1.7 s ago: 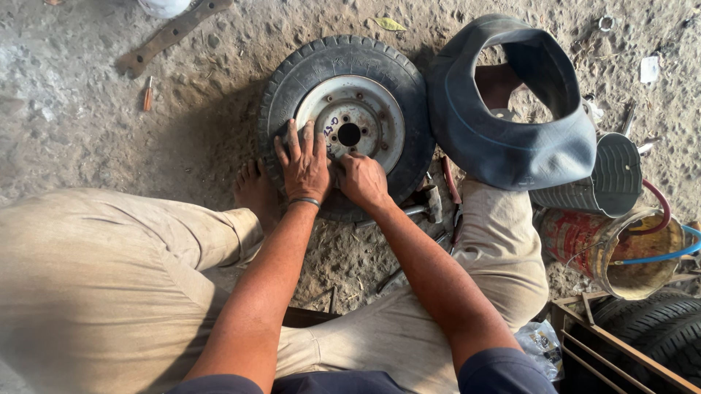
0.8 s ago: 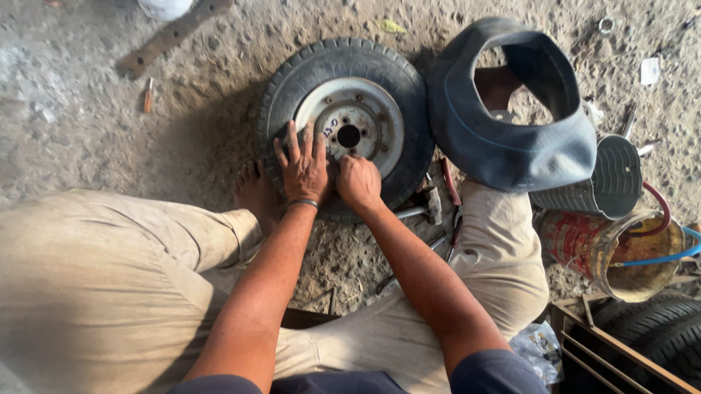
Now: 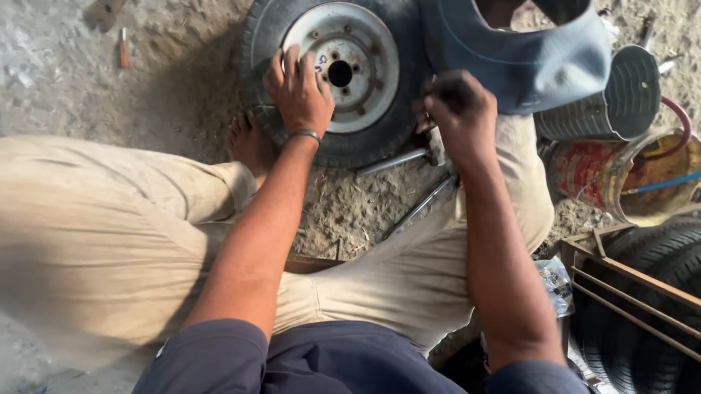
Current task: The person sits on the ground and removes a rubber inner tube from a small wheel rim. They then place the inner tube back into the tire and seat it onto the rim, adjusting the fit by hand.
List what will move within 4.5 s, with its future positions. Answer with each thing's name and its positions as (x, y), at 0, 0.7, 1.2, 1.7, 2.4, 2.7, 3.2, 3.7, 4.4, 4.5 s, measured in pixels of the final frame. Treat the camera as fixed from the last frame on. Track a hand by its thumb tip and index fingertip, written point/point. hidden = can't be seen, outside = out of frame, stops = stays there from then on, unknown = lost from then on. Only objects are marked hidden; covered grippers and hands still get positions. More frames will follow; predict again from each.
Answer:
left hand: (322, 80)/(315, 58) (409, 71)/(412, 58) (347, 37)/(338, 29) (349, 35)/(339, 30) (347, 40)/(338, 29) (349, 41)/(338, 29) (349, 41)/(337, 32) (348, 39)/(336, 32) (334, 40)/(334, 22) (316, 35)/(319, 26)
right hand: (431, 103)/(432, 92) (422, 56)/(425, 50) (422, 53)/(431, 42) (415, 57)/(423, 47) (412, 62)/(419, 54) (411, 63)/(418, 56) (407, 67)/(415, 64) (406, 68)/(414, 64) (409, 62)/(419, 58) (410, 61)/(420, 58)

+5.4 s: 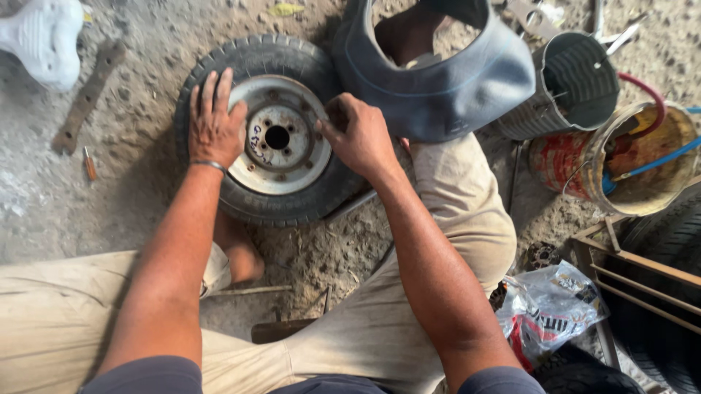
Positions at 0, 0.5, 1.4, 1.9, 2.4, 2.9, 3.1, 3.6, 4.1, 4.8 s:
left hand: (240, 120)/(240, 113) (241, 137)/(237, 131) (245, 145)/(234, 136) (260, 163)/(251, 157) (257, 160)/(253, 157) (255, 165)/(250, 161) (256, 160)/(246, 151) (270, 171)/(266, 174) (280, 163)/(283, 163) (292, 170)/(298, 166)

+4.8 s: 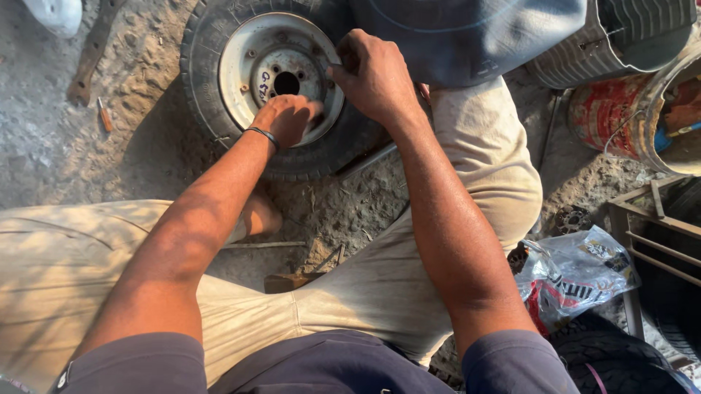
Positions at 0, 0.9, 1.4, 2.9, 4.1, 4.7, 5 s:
small black tire on a silver wheel rim: (282, 77) (281, 75) (282, 76) (280, 77) (280, 78) (268, 77) (266, 79)
left hand: (303, 118)/(309, 114) (314, 76)/(325, 67) (317, 83)/(326, 72) (297, 53)/(304, 41) (290, 45)/(274, 37) (273, 46)/(262, 36) (268, 47)/(258, 36)
right hand: (332, 71)/(345, 56) (335, 86)/(366, 84) (336, 84)/(370, 80) (337, 86)/(365, 85) (338, 87)/(365, 88) (337, 94)/(354, 92) (336, 95)/(352, 93)

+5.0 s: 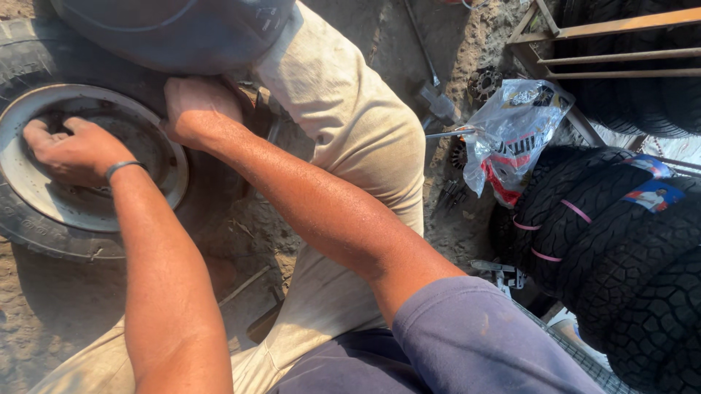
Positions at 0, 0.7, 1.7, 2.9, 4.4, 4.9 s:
small black tire on a silver wheel rim: (93, 153) (90, 151) (111, 150) (94, 154) stops
dark gray rubber inner tube: (175, 24) (175, 24) outside (42, 174) stops
left hand: (63, 121)/(41, 117) (66, 117)/(45, 110) outside unknown
right hand: (168, 128)/(186, 110) (165, 125)/(188, 103) (165, 112)/(191, 94) (156, 57)/(164, 34) outside (140, 136)/(145, 100)

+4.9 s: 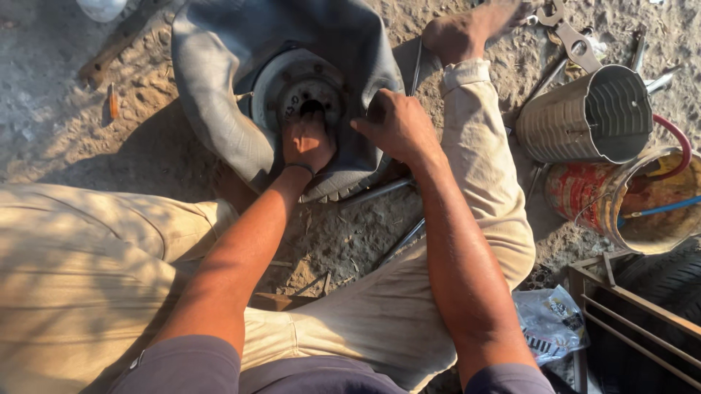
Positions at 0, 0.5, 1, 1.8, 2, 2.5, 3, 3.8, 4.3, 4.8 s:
dark gray rubber inner tube: (285, 90) (288, 91) (273, 80) (275, 82) (282, 90) (279, 84) stops
left hand: (333, 124)/(322, 112) (319, 118)/(320, 123) (317, 119)/(315, 125) (314, 127)/(306, 130) (318, 124)/(306, 130) (321, 122)/(306, 130) (319, 125)/(308, 133) stops
right hand: (358, 123)/(380, 110) (360, 118)/(383, 97) (354, 118)/(381, 100) (353, 114)/(374, 103) (357, 108)/(375, 101) (371, 95)/(389, 92) (372, 94)/(391, 93) stops

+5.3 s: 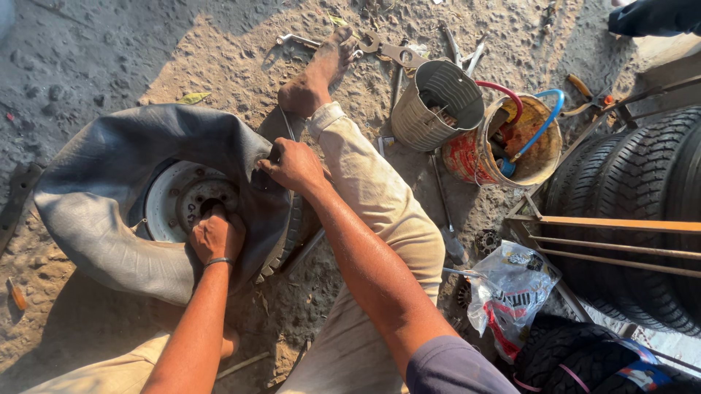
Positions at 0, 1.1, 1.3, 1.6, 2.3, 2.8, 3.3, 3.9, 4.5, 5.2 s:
small black tire on a silver wheel rim: (197, 204) (201, 203) (200, 204) (199, 203) (199, 205) (199, 204) (197, 203) (197, 206) (201, 198) (227, 192)
dark gray rubber inner tube: (162, 202) (164, 201) (164, 201) (164, 201) (164, 201) (164, 201) (164, 201) (163, 204) (129, 223) (157, 214)
flat metal tire tool: hidden hidden hidden hidden hidden hidden hidden hidden (427, 108) (335, 178)
left hand: (226, 214)/(225, 226) (233, 212)/(224, 219) (233, 210)/(224, 217) (232, 211)/(224, 213) (232, 216)/(222, 213) (236, 210)/(225, 212) (230, 217)/(225, 221) (221, 213)/(216, 219) (184, 196)/(202, 191) (179, 192)/(198, 188)
right hand: (257, 164)/(277, 154) (371, 75)/(367, 81) (383, 72)/(377, 78) (395, 72)/(390, 76) (442, 76)/(437, 77) (619, 92)/(638, 103) (347, 110)/(348, 96) (380, 120)/(377, 104) (480, 82)/(493, 77) (262, 199)/(255, 179)

